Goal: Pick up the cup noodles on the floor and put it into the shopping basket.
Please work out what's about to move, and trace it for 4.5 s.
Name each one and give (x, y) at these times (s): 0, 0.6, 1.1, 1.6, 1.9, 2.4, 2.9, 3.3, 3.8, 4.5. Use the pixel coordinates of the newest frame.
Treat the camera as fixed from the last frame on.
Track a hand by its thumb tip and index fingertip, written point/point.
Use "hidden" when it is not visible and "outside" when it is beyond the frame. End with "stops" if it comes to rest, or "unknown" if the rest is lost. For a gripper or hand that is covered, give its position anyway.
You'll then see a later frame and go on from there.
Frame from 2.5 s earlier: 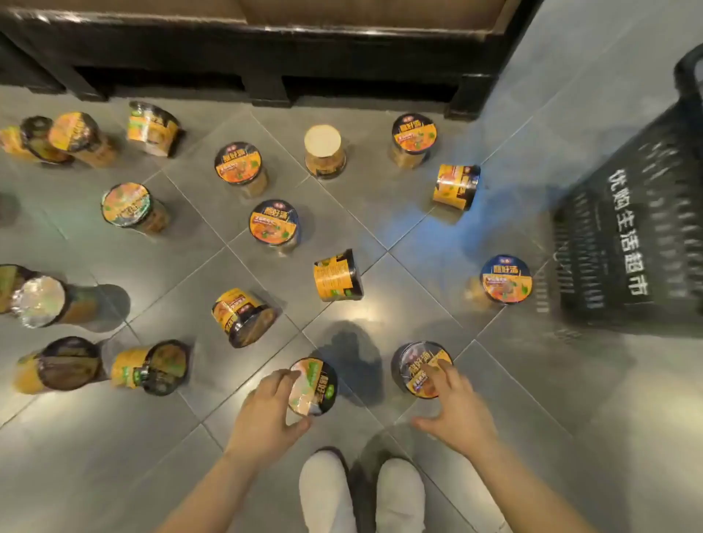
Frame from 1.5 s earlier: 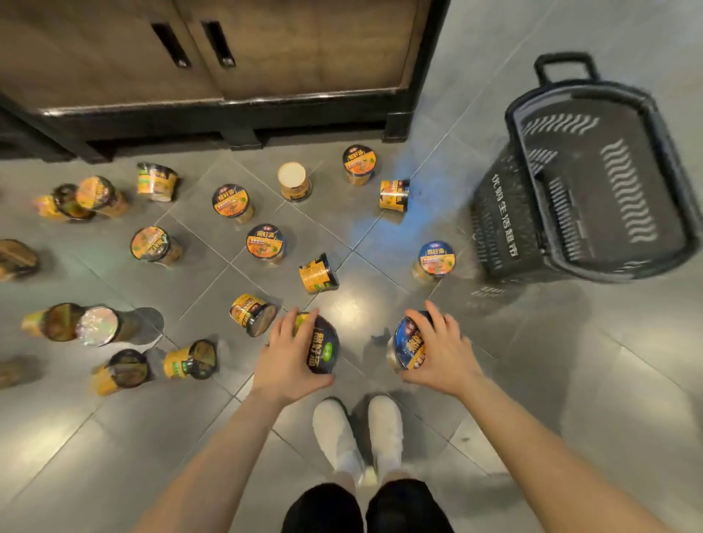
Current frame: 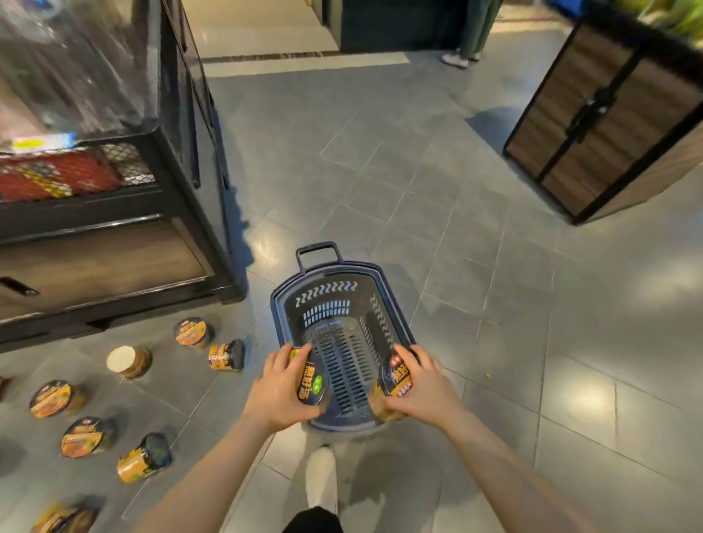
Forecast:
green-label cup noodles: (309, 380) (313, 321) (336, 337) (329, 360) (338, 365) (332, 356) (324, 354) stops
dark-lidded yellow cup noodles: (392, 384) (363, 287) (356, 277) (320, 317) (321, 332) (311, 331) stops
left hand: (327, 404)/(306, 339) (335, 325)/(289, 301) (360, 333)/(304, 331) (347, 350)/(307, 363) (354, 356)/(320, 365) (347, 351)/(314, 354) (341, 354)/(308, 349) (338, 355)/(312, 351) (334, 347)/(304, 356) (410, 425)/(367, 441)
right hand: (383, 398)/(396, 342) (359, 299)/(350, 263) (366, 291)/(334, 266) (336, 324)/(303, 320) (336, 338)/(306, 337) (339, 324)/(322, 323) (342, 325)/(327, 324) (338, 329)/(323, 328) (339, 323)/(319, 315) (398, 358)/(363, 349)

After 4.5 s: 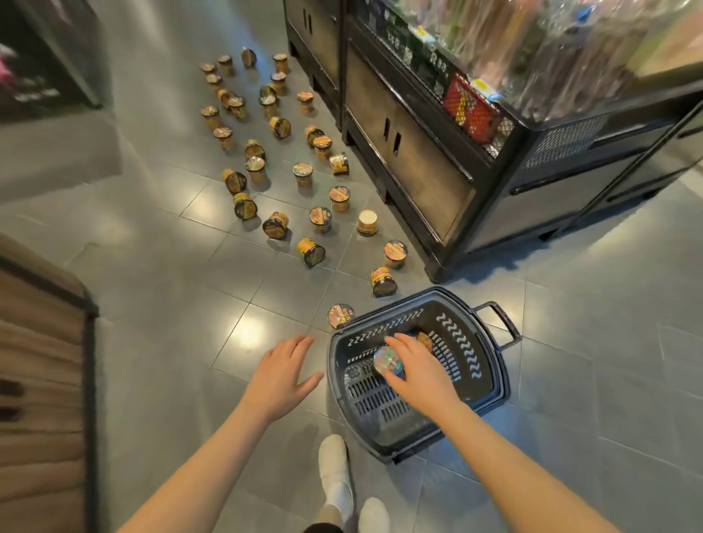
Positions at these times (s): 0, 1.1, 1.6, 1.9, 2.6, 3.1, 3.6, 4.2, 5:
purple-stripe cup noodles: (341, 316) (341, 316) (341, 316) (341, 316) (341, 316) (341, 316) (362, 308) (359, 301) (339, 285)
red-label cup noodles: (382, 281) (382, 281) (382, 281) (382, 281) (382, 281) (382, 281) (382, 281) (373, 283) (366, 242)
left hand: (323, 373)/(311, 343) (183, 246)/(190, 223) (271, 178)/(281, 165) (315, 164)/(328, 162) (360, 217)/(371, 218) (340, 273)/(352, 275) (363, 276)/(378, 276) (359, 285)/(383, 283) (349, 240)/(383, 240)
right hand: (382, 366)/(386, 333) (234, 260)/(252, 240) (298, 204)/(317, 197) (332, 196)/(352, 194) (343, 243)/(359, 260) (329, 305)/(354, 310) (352, 304)/(378, 304) (351, 293)/(376, 302) (330, 262)/(360, 287)

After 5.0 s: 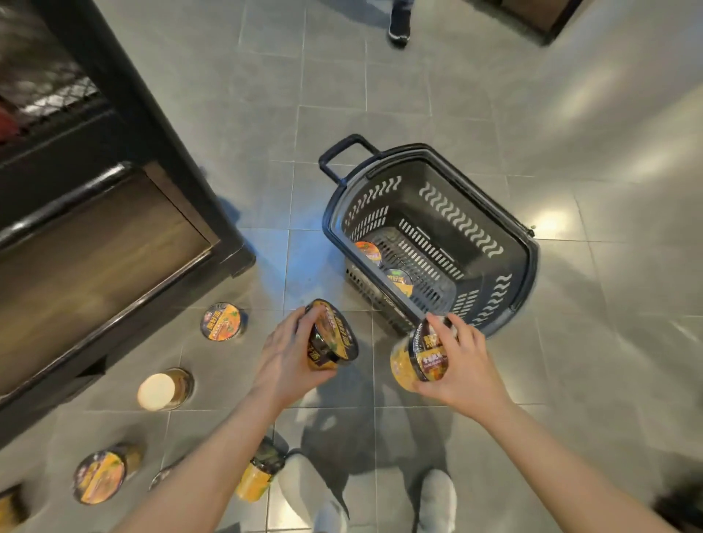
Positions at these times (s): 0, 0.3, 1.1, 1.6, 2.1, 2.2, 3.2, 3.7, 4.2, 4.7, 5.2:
purple-stripe cup noodles: (421, 355) (477, 349) (473, 280) (429, 299) (428, 296) (428, 292) (438, 270) (438, 270) (429, 270) (435, 263) (408, 254)
red-label cup noodles: (330, 335) (403, 341) (378, 287) (348, 330) (373, 331) (373, 311) (415, 231) (385, 234) (389, 228) stops
left hand: (336, 371)/(320, 305) (410, 380)/(395, 312) (402, 306)/(356, 274) (372, 344)/(324, 325) (399, 342)/(350, 328) (402, 319)/(349, 309) (421, 279)/(392, 253) (398, 297)/(380, 265) (442, 287)/(415, 270) (451, 277)/(413, 267) (406, 296)/(383, 275)
right hand: (409, 385)/(430, 313) (478, 375)/(491, 309) (482, 290)/(474, 239) (430, 318)/(417, 273) (430, 312)/(414, 281) (431, 296)/(416, 269) (424, 247)/(404, 214) (396, 251)/(377, 220) (428, 268)/(424, 266) (427, 274)/(419, 251) (414, 272)/(395, 240)

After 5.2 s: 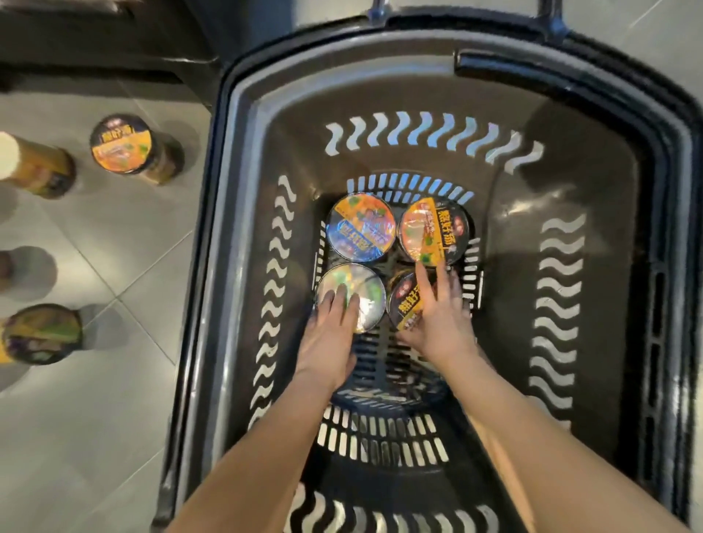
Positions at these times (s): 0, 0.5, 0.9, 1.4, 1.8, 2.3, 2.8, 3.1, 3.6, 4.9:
purple-stripe cup noodles: (413, 299) (418, 306) (420, 314) stops
left hand: (351, 347)/(352, 288) (353, 354)/(356, 293) (363, 360)/(353, 294) unknown
right hand: (398, 330)/(423, 259) (414, 344)/(411, 279) (413, 326)/(423, 270) (123, 415)/(171, 116) unknown

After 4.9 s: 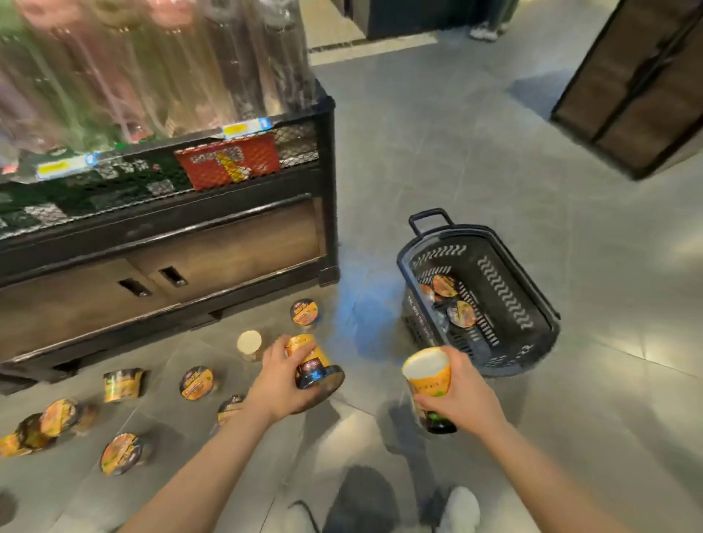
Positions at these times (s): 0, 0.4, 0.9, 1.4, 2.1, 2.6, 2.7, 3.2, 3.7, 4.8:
yellow and black cup noodles: (313, 364) (487, 347) (482, 312) (443, 333) (485, 418) (498, 404) (507, 401) (547, 348) (496, 333) (579, 306)
yellow and green cup noodles: (431, 388) (576, 378) (563, 329) (517, 304) (464, 346) (452, 352) stops
left hand: (331, 385)/(314, 343) (525, 367)/(477, 331) (518, 321)/(470, 302) (467, 339)/(428, 326) (504, 414)/(473, 419) (516, 402)/(484, 401) (525, 399)/(493, 398) (557, 342)/(523, 353) (517, 357)/(495, 370) (565, 340)/(523, 367)
right hand: (414, 398)/(439, 350) (565, 382)/(583, 345) (556, 334)/(561, 297) (518, 313)/(503, 279) (479, 357)/(453, 331) (492, 355)/(464, 337) (501, 351)/(473, 333) (558, 345)/(519, 351) (497, 329)/(479, 323) (518, 296)/(489, 294)

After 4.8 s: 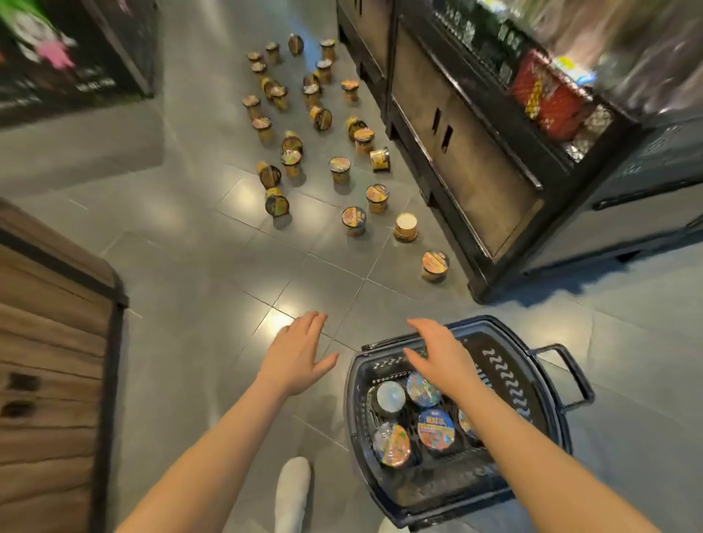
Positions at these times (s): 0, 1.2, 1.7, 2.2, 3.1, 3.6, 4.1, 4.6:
white-bottomed yellow cup noodles: (406, 226) (406, 226) (406, 226) (406, 226) (406, 226) (398, 225) (387, 183) (348, 192)
orange and black lidded cup noodles: (434, 266) (434, 266) (434, 266) (434, 266) (434, 266) (415, 254) (410, 214) (372, 251)
left hand: (338, 352)/(323, 319) (301, 154)/(306, 134) (364, 118)/(369, 120) (398, 158)/(400, 158) (404, 230)/(412, 221) (395, 231)/(408, 218) (383, 189)/(396, 174) (342, 192)/(364, 190)
right hand: (403, 347)/(408, 317) (352, 158)/(364, 143) (405, 144)/(418, 139) (423, 194)/(438, 200) (413, 255)/(434, 241) (403, 245)/(425, 232) (395, 198)/(423, 188) (357, 225)/(394, 227)

